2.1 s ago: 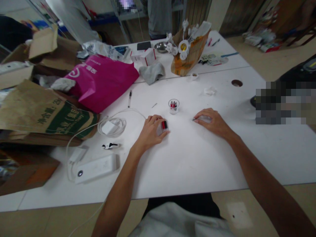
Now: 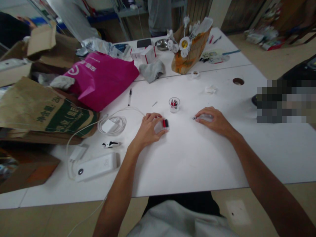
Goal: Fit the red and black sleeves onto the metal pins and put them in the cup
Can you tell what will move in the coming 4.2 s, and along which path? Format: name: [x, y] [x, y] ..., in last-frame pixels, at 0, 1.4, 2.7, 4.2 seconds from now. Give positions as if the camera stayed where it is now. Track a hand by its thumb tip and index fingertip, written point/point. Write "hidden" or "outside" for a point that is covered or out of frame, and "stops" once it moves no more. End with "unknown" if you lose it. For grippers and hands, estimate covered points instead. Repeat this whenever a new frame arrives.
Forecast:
left hand: [167, 131]/[166, 120] [155, 113]/[154, 112] [151, 116]/[148, 114] [154, 116]/[149, 112]
right hand: [196, 120]/[196, 118] [189, 94]/[189, 94] [178, 94]/[175, 95] [173, 100]/[172, 100]

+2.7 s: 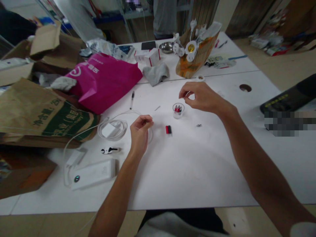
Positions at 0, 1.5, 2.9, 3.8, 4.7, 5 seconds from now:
red plastic sleeve: [176, 110] [176, 110] [178, 115] [180, 131] stops
small metal pin: hidden [177, 106] [183, 110] [187, 129] stops
left hand: [154, 123]/[151, 120] [157, 122]/[152, 119] [161, 126]/[156, 121] [181, 134]/[183, 132] [178, 131]/[180, 131] [179, 130]/[180, 131]
right hand: [183, 101]/[180, 101] [177, 106]/[177, 106] [185, 110]/[187, 111] [188, 130]/[189, 129] [186, 133]/[187, 131] [186, 132]/[187, 128]

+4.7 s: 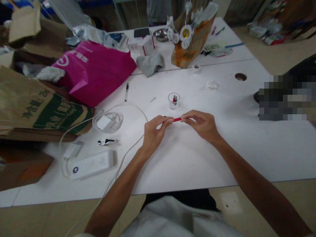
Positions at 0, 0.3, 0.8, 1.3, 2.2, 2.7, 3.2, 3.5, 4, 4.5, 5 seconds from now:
red plastic sleeve: [176, 120] [176, 120] [177, 119] [177, 120] [181, 123] [181, 124] [181, 125] [182, 126] [181, 126] stops
left hand: [173, 120]/[175, 120] [173, 119]/[175, 120] [176, 122]/[175, 120] [178, 123]/[179, 120] [184, 127]/[183, 125] [184, 127]/[184, 124] [185, 128]/[184, 126] [187, 130]/[184, 127] [188, 130]/[182, 128] stops
right hand: [181, 121]/[181, 120] [181, 121]/[182, 117] [181, 120]/[182, 118] [182, 120]/[180, 116] [184, 121]/[184, 116] [183, 121]/[182, 116] [182, 123]/[182, 118] [183, 123]/[182, 117] [181, 126]/[182, 119] [181, 125]/[182, 119] [180, 131]/[183, 124]

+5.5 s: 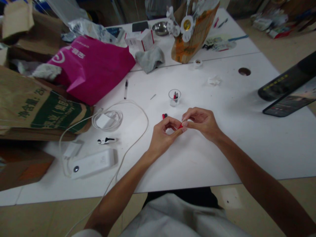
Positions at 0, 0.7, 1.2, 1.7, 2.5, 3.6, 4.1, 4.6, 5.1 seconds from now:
red plastic sleeve: [181, 126] [181, 123] [181, 121] [181, 122] [182, 121] [162, 107] [169, 113] [170, 117] [169, 117]
small metal pin: [184, 121] [184, 119] [183, 118] [183, 117] [189, 113] [199, 101] [204, 100] [203, 108] [200, 111]
left hand: [190, 127]/[181, 127] [188, 127]/[183, 124] [187, 126]/[184, 123] [187, 126]/[184, 123] [186, 126]/[184, 120] [170, 117]/[161, 101] [174, 121]/[169, 109] [172, 125]/[170, 113] [172, 124]/[170, 113]
right hand: [182, 128]/[186, 121] [182, 121]/[182, 118] [182, 121]/[184, 116] [183, 120]/[184, 115] [188, 115]/[188, 110] [199, 103]/[202, 99] [203, 102]/[205, 100] [203, 109]/[204, 109] [200, 112]/[201, 112]

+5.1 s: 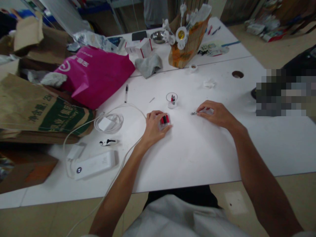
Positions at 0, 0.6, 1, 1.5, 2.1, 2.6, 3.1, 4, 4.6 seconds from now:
left hand: [170, 126]/[168, 115] [170, 126]/[168, 115] [169, 126]/[167, 115] [169, 126]/[167, 115] [169, 126]/[167, 115] [169, 126]/[167, 115] [169, 126]/[167, 114] [159, 113]/[157, 112] [151, 113]/[149, 112]
right hand: [196, 113]/[198, 113] [195, 114]/[196, 114] [195, 114]/[196, 114] [196, 114]/[196, 114] [196, 114]/[197, 113] [196, 114]/[197, 114] [196, 114]/[197, 113] [207, 98]/[210, 99] [201, 100]/[203, 99]

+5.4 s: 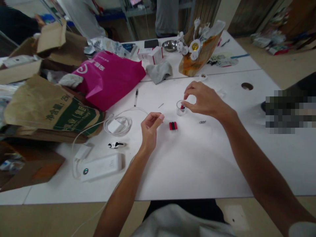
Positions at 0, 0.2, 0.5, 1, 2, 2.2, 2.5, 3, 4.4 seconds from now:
red sleeve with metal pin: [182, 107] [182, 107] [182, 107] [182, 107] [184, 102] [186, 97] [183, 108] [175, 122] [171, 116]
black sleeve with metal pin: hidden hidden hidden hidden [186, 104] [188, 99] [185, 110] [179, 123] hidden
left hand: [164, 116]/[162, 118] [165, 116]/[164, 118] [165, 116]/[164, 119] [165, 116]/[164, 119] [166, 116]/[165, 119] [166, 117]/[165, 119] [172, 118]/[171, 112] [181, 126]/[179, 124] [176, 120]/[174, 116]
right hand: [183, 103]/[184, 102] [182, 103]/[183, 103] [182, 104]/[183, 104] [182, 104]/[184, 106] [183, 99]/[183, 99] [187, 93]/[186, 94] [186, 105]/[186, 107] [179, 119]/[178, 122] [198, 115]/[197, 114]

